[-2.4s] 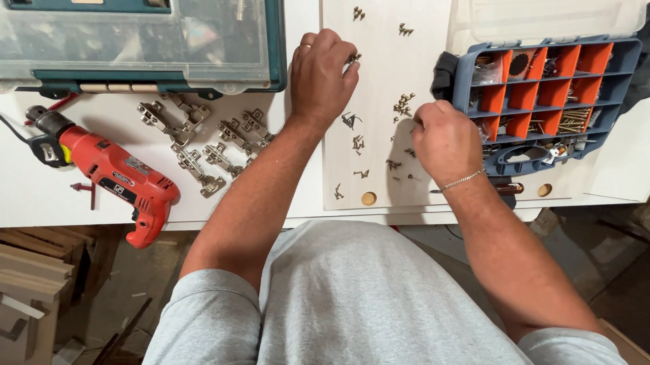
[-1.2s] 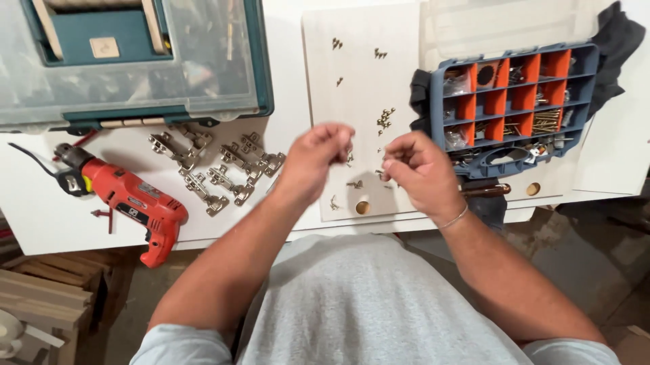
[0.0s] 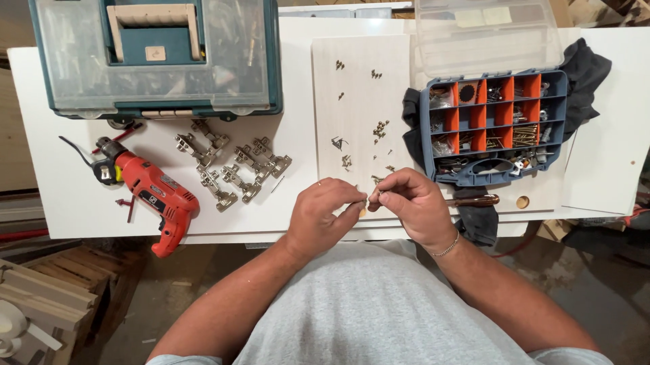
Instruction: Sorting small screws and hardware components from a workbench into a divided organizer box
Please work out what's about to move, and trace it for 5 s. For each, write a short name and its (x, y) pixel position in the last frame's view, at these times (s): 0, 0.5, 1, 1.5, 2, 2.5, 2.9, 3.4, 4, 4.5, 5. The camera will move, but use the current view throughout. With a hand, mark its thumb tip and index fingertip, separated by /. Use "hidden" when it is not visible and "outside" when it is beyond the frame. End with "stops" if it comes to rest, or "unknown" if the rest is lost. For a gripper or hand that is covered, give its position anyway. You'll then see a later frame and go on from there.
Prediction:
small metal screw: (366, 201) (374, 211) (376, 216) hidden hidden hidden hidden hidden (342, 113) stops
small metal screw: (374, 195) (379, 211) (381, 216) (376, 202) (377, 195) (377, 196) hidden hidden hidden hidden hidden
left hand: (362, 201)/(366, 200) (375, 213)/(377, 208) (378, 215)/(380, 214) (370, 202)/(375, 205) (371, 194)/(376, 196) (371, 192)/(377, 192) (341, 205)/(347, 208) (338, 203)/(342, 208) (336, 117)/(332, 118) (250, 202)/(245, 190) (248, 170)/(249, 162)
right hand: (379, 196)/(378, 184) (377, 217)/(380, 204) (378, 217)/(383, 212) (378, 204)/(378, 199) (378, 197)/(377, 190) (378, 192)/(375, 187) (345, 206)/(344, 205) (340, 206)/(342, 204) (372, 229)/(373, 234) (333, 222)/(334, 221) (300, 203)/(302, 201)

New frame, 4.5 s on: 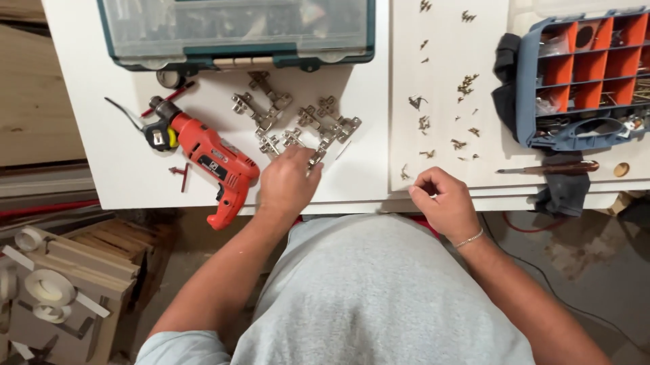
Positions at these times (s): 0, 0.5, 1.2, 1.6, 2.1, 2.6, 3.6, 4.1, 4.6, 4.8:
metal cabinet hinge: (318, 125) (322, 124) (396, 194) (410, 213) (396, 198) (380, 169) (370, 156) (368, 152) stops
small metal screw: hidden hidden (413, 186) (419, 207) (408, 191) hidden hidden hidden hidden hidden
left hand: (321, 167)/(314, 154) (318, 131)/(320, 122) (383, 196)/(375, 196) (400, 220)/(398, 218) (383, 207)/(383, 207) (363, 169)/(364, 168) (353, 154)/(353, 157) (349, 150)/(351, 152) (348, 153)/(353, 148) (344, 148)/(349, 145)
right hand: (416, 189)/(418, 187) (384, 168)/(387, 165) (416, 186)/(416, 185) (416, 213)/(424, 208) (413, 193)/(415, 184) (394, 166)/(387, 159) (385, 164)/(377, 157) (382, 164)/(375, 156) stops

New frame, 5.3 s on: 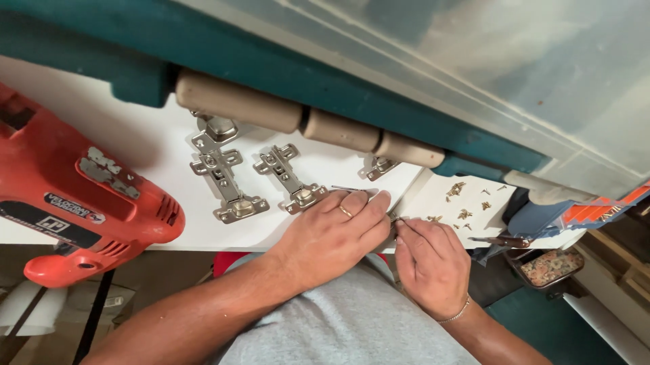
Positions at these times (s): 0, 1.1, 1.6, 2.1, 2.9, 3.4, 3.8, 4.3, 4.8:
metal cabinet hinge: (392, 223) (392, 224) (402, 246) (407, 258) (405, 265) (347, 196) (351, 184) (357, 201) (355, 197)
left hand: (373, 225)/(380, 217) (370, 224)/(375, 219) (418, 302)/(416, 286) (452, 345)/(457, 329) (464, 300)/(453, 310) (375, 236)/(370, 226) (368, 229)/(361, 228) (374, 261)/(367, 263) (369, 280)/(364, 283)
right hand: (403, 236)/(398, 227) (402, 230)/(394, 223) (434, 244)/(412, 234) (456, 281)/(453, 269) (475, 308)/(471, 310) (540, 108)/(544, 101) (553, 127)/(564, 106) (508, 123)/(520, 116) (565, 106)/(566, 93)

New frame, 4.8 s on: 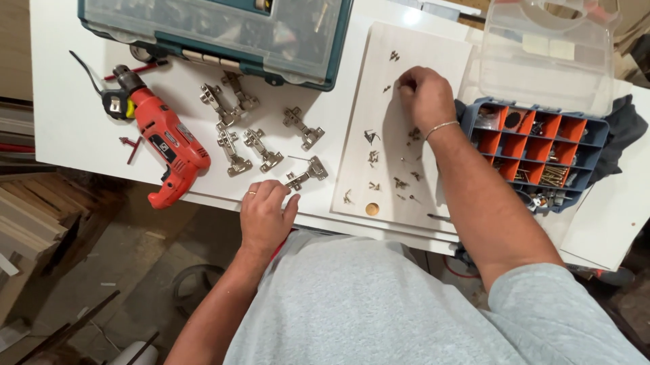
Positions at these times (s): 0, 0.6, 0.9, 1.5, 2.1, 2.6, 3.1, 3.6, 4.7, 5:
left hand: (295, 197)/(288, 194) (319, 204)/(321, 197) (332, 200)/(332, 195) (343, 208)/(349, 188) (385, 191)/(390, 176) (389, 183)/(399, 175) (403, 164)/(407, 160) (373, 173)/(373, 169) (342, 197)/(342, 187) (338, 207)/(338, 193)
right hand: (404, 87)/(402, 81) (379, 213)/(377, 200) (344, 212)/(351, 193) (401, 206)/(410, 200) (399, 199)/(405, 198) (400, 205)/(408, 205) (413, 196)/(421, 192) (421, 191)/(428, 189) (395, 200)/(403, 197) (404, 190)/(408, 189)

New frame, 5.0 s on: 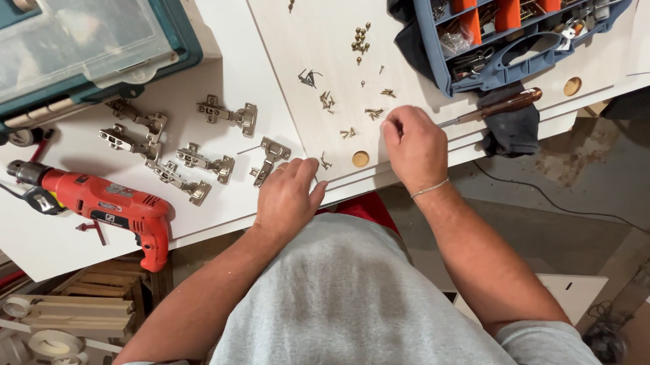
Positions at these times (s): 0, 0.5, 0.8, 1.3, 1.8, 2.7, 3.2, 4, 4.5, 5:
small cluster of short screws: (374, 114) (368, 108) (361, 114) (349, 125) (336, 137) (334, 141) stops
left hand: (323, 182)/(314, 168) (328, 167)/(322, 152) (332, 158)/(326, 149) (326, 152)/(324, 149) (301, 149)/(299, 137) (302, 143)/(296, 136) (296, 143)/(290, 137) (316, 123)/(309, 114) (321, 56)/(312, 41) (315, 94)/(309, 86)
right hand: (386, 122)/(390, 118) (371, 100)/(386, 95) (356, 112)/(369, 105) (336, 131)/(339, 125) (317, 157)/(342, 125) (319, 125)/(332, 117) (355, 128)/(350, 117) (381, 92)/(386, 69) (367, 53)/(366, 10) (375, 56)/(361, 28)

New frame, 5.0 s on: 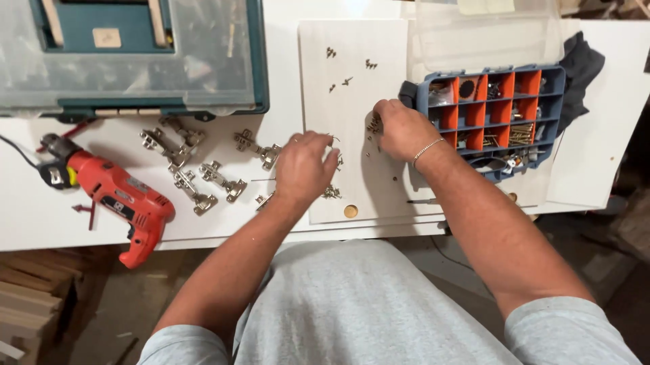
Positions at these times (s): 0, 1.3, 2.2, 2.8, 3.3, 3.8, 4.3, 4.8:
bunch of brass screws: (374, 124) hidden (376, 145) hidden hidden hidden (321, 207) (323, 193)
left hand: (334, 150)/(331, 143) (359, 149)/(354, 137) (372, 149)/(378, 131) (381, 144)/(381, 139) (375, 177)/(372, 185) (345, 190)/(349, 207) (321, 189)/(337, 193) (310, 166)/(339, 173)
right hand: (384, 136)/(378, 113) (383, 132)/(378, 123) (497, 135)/(501, 128) (474, 147)/(475, 141) (389, 194)/(387, 185) (340, 232)/(336, 218) (370, 160)/(372, 153) (341, 188)/(338, 181)

